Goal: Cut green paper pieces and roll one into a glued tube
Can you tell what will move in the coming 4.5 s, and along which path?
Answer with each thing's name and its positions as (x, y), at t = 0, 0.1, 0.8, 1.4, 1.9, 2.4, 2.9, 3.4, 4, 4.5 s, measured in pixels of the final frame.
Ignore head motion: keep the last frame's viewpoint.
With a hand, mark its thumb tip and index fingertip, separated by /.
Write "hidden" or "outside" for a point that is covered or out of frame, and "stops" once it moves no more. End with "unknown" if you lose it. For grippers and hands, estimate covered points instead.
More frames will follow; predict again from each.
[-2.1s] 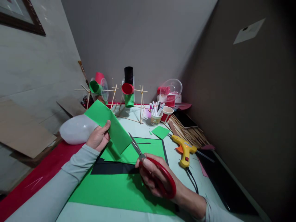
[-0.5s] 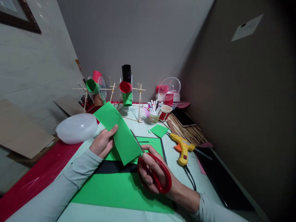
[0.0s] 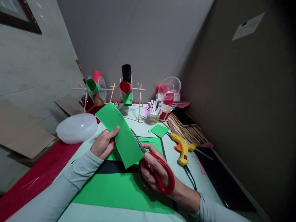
green paper strip: (120, 134) (120, 134) (123, 136) (129, 146) (125, 163) (136, 161) (100, 119) (108, 121) (110, 122) (106, 121)
red-handled scissors: (151, 163) (150, 162) (152, 163) (155, 156) (155, 145) (161, 144) (155, 149) (149, 163) (151, 161) (152, 162)
left hand: (123, 127)/(123, 129) (124, 127)/(123, 129) (123, 127)/(121, 129) (128, 133)/(115, 141) (134, 145)/(137, 141) (129, 136)/(132, 124) (120, 129)/(119, 129) (111, 124)/(111, 122) (117, 126)/(117, 122) (115, 124)/(113, 122)
right hand: (146, 151)/(140, 150) (145, 151)/(139, 149) (146, 150)/(139, 148) (152, 145)/(144, 138) (145, 148)/(149, 139) (151, 144)/(155, 136) (149, 145)/(146, 146) (147, 160)/(138, 164) (148, 154)/(138, 161) (149, 154)/(138, 161)

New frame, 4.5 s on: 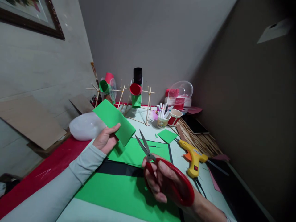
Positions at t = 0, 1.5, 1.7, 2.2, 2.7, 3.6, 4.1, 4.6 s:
green paper strip: (115, 121) (119, 125) (120, 125) (123, 128) (127, 132) (132, 134) (133, 138) (130, 136)
red-handled scissors: (160, 169) (159, 170) (158, 168) (158, 169) (160, 169) (161, 170) (163, 165) (160, 147)
left hand: (123, 125)/(121, 123) (131, 133)/(128, 133) (131, 133)/(129, 133) (132, 135)/(131, 133) (135, 137)/(133, 139) (140, 142)/(139, 139) (142, 145)/(142, 141) (138, 141)/(138, 137)
right hand: (157, 160)/(145, 166) (156, 156)/(145, 168) (154, 156)/(143, 166) (154, 155)/(146, 164) (155, 155)/(148, 156) (156, 156)/(148, 154) (160, 151)/(151, 151) (165, 151)/(164, 148)

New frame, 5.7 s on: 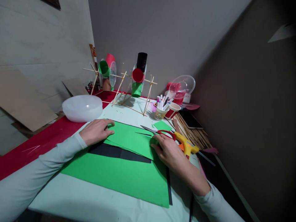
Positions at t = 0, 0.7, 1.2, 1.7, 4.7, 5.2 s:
green paper strip: (129, 138) (133, 149) (134, 147) (134, 145) (132, 151) (127, 149)
left hand: (116, 130)/(117, 124) (128, 141)/(129, 135) unknown
right hand: (154, 144)/(152, 141) (135, 164)/(139, 141) unknown

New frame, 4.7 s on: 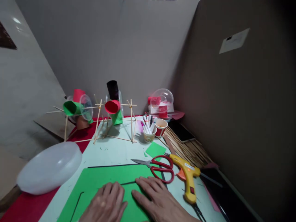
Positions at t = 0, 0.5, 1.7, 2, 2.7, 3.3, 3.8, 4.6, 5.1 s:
green paper strip: (129, 204) (124, 204) (108, 210) stops
translucent white plastic bowl: (50, 167) (50, 167) (50, 167) (50, 167) (50, 167) (55, 165) (64, 160) (57, 159) (57, 159)
right hand: (140, 219)/(134, 194) outside/(133, 192) outside/(132, 189) outside/(132, 189) outside/(131, 193) (98, 160)/(96, 153) (90, 166)/(90, 166) outside outside

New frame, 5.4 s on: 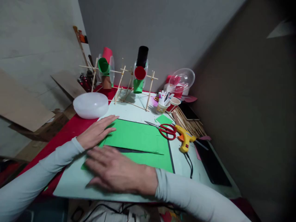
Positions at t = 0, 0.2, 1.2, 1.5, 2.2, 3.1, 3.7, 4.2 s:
green paper strip: (133, 142) (133, 142) (131, 146) (133, 145) (135, 153) (135, 140) (132, 143) (140, 143)
black paper strip: (129, 150) (129, 150) (132, 145) (133, 143) (136, 147) (137, 133) hidden hidden
left hand: (115, 127)/(118, 118) (120, 132)/(120, 116) (117, 145)/(118, 134) unknown
right hand: (85, 189)/(86, 166) (144, 149)/(140, 136) (147, 151)/(150, 142) (154, 148)/(156, 151) (150, 146)/(155, 139) (159, 142)/(153, 135) (153, 139)/(154, 135) (154, 141)/(148, 138)

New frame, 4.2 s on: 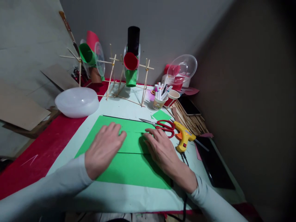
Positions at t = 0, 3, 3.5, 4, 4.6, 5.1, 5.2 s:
white marker pen: hidden (160, 88) (162, 88) (152, 102) (138, 123) (141, 125) (142, 125)
right hand: (148, 141)/(142, 137) (159, 87)/(155, 85) (163, 81)/(162, 80) (172, 87)/(172, 93) (136, 121)/(135, 122) (143, 120)/(140, 122) (144, 119)/(141, 121)

